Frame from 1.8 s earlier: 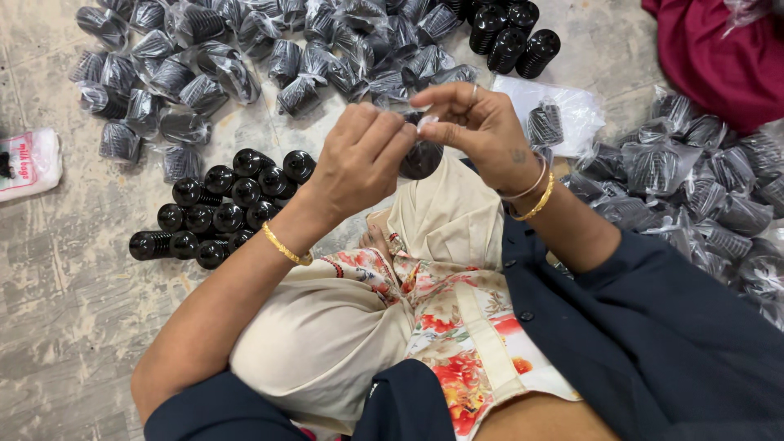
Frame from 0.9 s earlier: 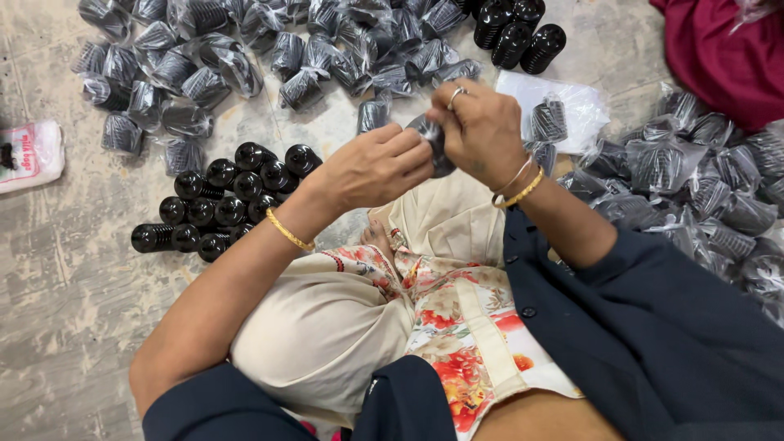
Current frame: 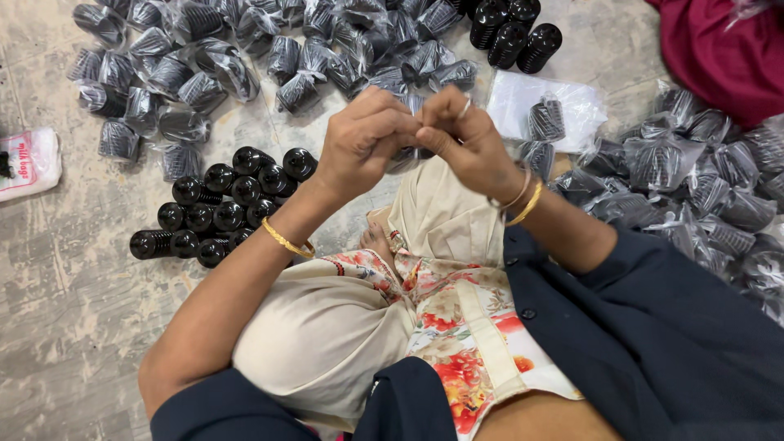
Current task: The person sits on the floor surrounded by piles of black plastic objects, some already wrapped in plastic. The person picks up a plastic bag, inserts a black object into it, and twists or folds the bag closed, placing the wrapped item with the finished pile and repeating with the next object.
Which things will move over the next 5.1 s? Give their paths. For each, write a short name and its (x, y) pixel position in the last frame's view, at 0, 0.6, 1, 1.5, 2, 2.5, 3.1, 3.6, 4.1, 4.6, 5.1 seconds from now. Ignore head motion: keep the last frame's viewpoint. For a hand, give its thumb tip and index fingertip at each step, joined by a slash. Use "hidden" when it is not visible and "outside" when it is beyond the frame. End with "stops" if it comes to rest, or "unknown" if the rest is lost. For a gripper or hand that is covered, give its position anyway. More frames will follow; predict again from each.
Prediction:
black ribbed plastic piece in a clear bag: (407, 138) (407, 131) (405, 172) (406, 179) (412, 168) (413, 143) (401, 127) (414, 169) (418, 164) (411, 176) (417, 187)
left hand: (406, 133)/(413, 128) (396, 159)/(410, 136) (397, 146)/(399, 127) (397, 144)/(400, 131) (391, 156)/(402, 144) (388, 139)/(391, 126) (363, 109)/(365, 104) (411, 163)/(424, 148) (414, 143)/(411, 125) (397, 144)/(410, 126) (398, 172)/(416, 151)
right hand: (421, 136)/(427, 123) (420, 143)/(440, 110) (423, 128)/(443, 90) (430, 134)/(411, 94) (417, 160)/(403, 122) (404, 170)/(410, 116) (429, 133)/(432, 127) (434, 122)/(431, 126) (423, 131)/(428, 133) (439, 115)/(427, 111) (439, 152)/(430, 145)

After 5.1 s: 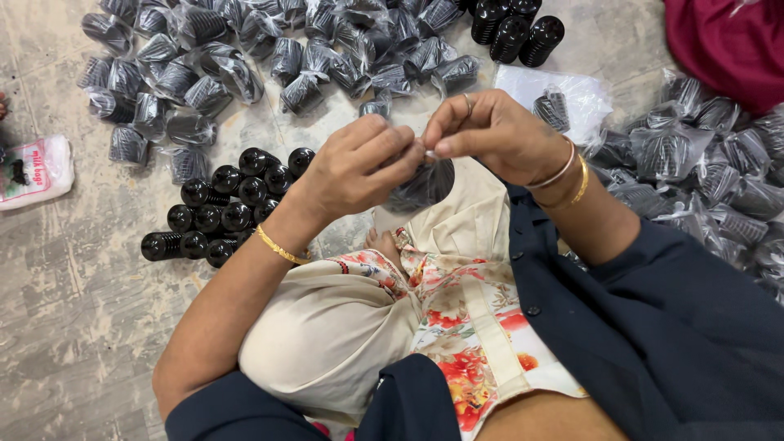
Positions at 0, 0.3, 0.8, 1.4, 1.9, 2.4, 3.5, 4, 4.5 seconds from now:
black ribbed plastic piece in a clear bag: (421, 181) (439, 137) (422, 162) (411, 122) (403, 134) (414, 150) (422, 112) (410, 143) (412, 172)
left hand: (403, 167)/(419, 145) (409, 154)/(419, 137) (406, 155)/(413, 137) (398, 163)/(403, 150) (406, 166)/(419, 152) (404, 122)/(409, 115) (399, 149)/(399, 136) (396, 156)/(397, 146) (398, 159)/(399, 150)
right hand: (443, 146)/(434, 140) (434, 130)/(442, 120) (432, 143)/(422, 113) (437, 103)/(442, 99) (431, 120)/(435, 121) (420, 124)/(425, 120) (417, 139)/(448, 117) (411, 147)/(413, 138) (429, 144)/(422, 125)

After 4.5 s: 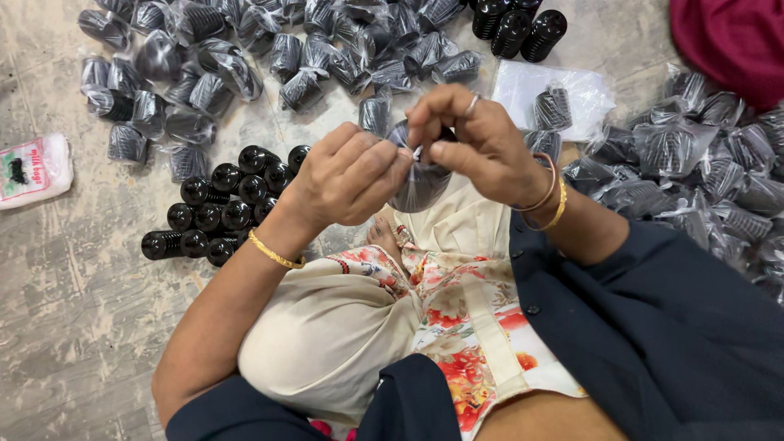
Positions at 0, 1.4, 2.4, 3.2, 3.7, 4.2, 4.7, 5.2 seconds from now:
clear plastic bag: hidden hidden hidden hidden hidden (572, 96) (595, 25) (410, 60)
left hand: (404, 162)/(405, 153) (390, 152)/(399, 138) (308, 98)/(306, 90) (231, 63)/(211, 71) (225, 116)/(203, 106) (233, 101)/(211, 99) (306, 87)/(288, 76) (364, 91)/(357, 51)
right hand: (436, 146)/(428, 127) (495, 100)/(497, 95) (603, 86)/(610, 91) (584, 93)/(591, 90) (582, 106)/(589, 94) (632, 72)/(631, 74) outside (476, 12)/outside

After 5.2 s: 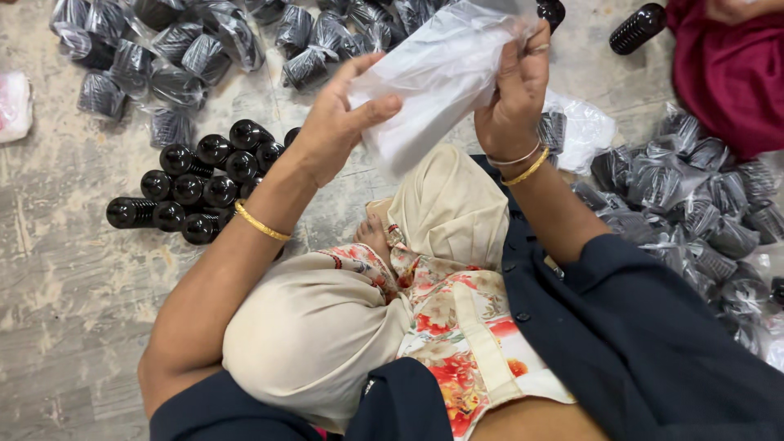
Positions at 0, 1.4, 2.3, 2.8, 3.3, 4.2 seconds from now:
clear plastic bag: (439, 81) (425, 154) (420, 138) (411, 133) (408, 113) (405, 115)
left hand: (392, 105)/(386, 60) (425, 129)/(399, 122) (390, 74)/(378, 65) (392, 77)/(377, 69) (372, 46)/(360, 44) (374, 50)/(369, 47)
right hand: (510, 46)/(510, 32) (440, 54)/(425, 75) (431, 47)/(431, 49) (421, 56)/(423, 44) (431, 29)/(452, 17) (424, 35)/(441, 16)

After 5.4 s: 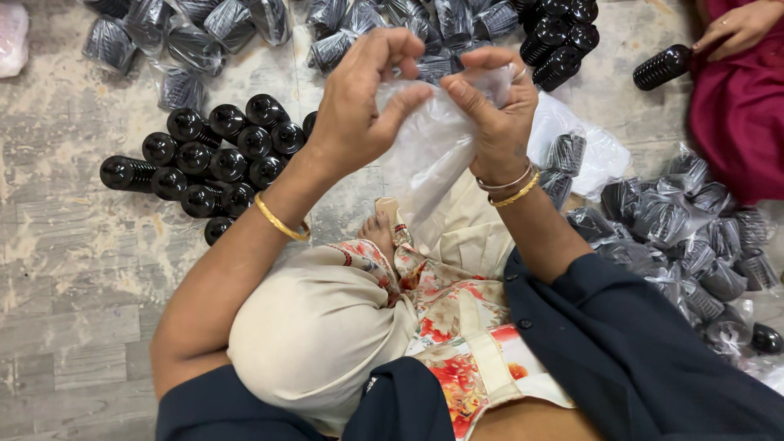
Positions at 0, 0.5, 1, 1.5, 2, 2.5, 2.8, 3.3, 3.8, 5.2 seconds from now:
black ribbed plastic piece: (311, 125) (311, 125) (311, 125) (311, 125) (311, 125) (311, 125) (312, 132) (342, 174) (363, 188) hidden
clear plastic bag: (436, 142) (415, 145) (395, 143) (379, 155) (382, 205) (366, 165) (345, 150) (366, 194) (398, 188) (522, 195)
left hand: (419, 94)/(407, 61) (390, 80)/(382, 84) (394, 105)/(381, 91) (315, 83)/(337, 97) (312, 153)/(326, 158) (305, 165)/(299, 154) (287, 134)/(294, 133) (309, 168)/(309, 160) (352, 167)/(357, 166) (502, 149)/(496, 140)
right hand: (453, 86)/(473, 59) (434, 88)/(446, 63) (420, 68)/(421, 73) (413, 64)/(405, 89) (375, 131)/(387, 147) (332, 119)/(342, 109) (286, 95)/(292, 97) (327, 144)/(336, 152) (370, 151)/(372, 152) (495, 104)/(476, 96)

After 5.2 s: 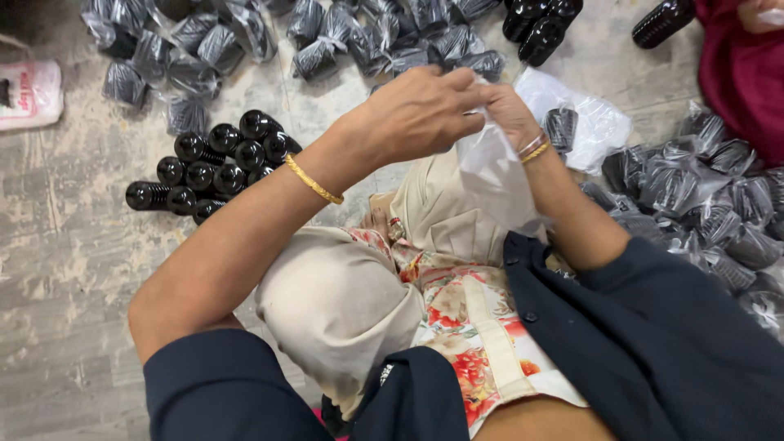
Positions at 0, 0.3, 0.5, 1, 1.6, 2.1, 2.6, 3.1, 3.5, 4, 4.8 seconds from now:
black ribbed plastic piece: hidden (455, 158) (458, 156) (472, 111) (479, 131) (484, 123) (535, 97) (497, 78) (497, 84) (503, 110) (472, 121)
clear plastic bag: (496, 172) (515, 176) (520, 177) (501, 156) (523, 161) (517, 161) (506, 136) (512, 163) (516, 167) (506, 142) (476, 171)
left hand: (462, 131)/(456, 124) (502, 113)/(510, 106) (489, 101)/(512, 84) (482, 86)/(489, 73) (493, 94)/(494, 85) (493, 111)/(502, 90) (497, 99)/(492, 90) (484, 106)/(491, 96) (473, 122)/(482, 116) (466, 121)/(479, 109) (466, 95)/(468, 93)
right hand: (467, 89)/(449, 84) (507, 81)/(487, 75) (509, 76)/(493, 66) (488, 98)/(493, 102) (512, 103)/(516, 91) (500, 118)/(519, 88) (516, 86)/(535, 70) (498, 112)/(504, 65) (499, 111)/(498, 75) (535, 66)/(533, 76) (481, 97)/(487, 95)

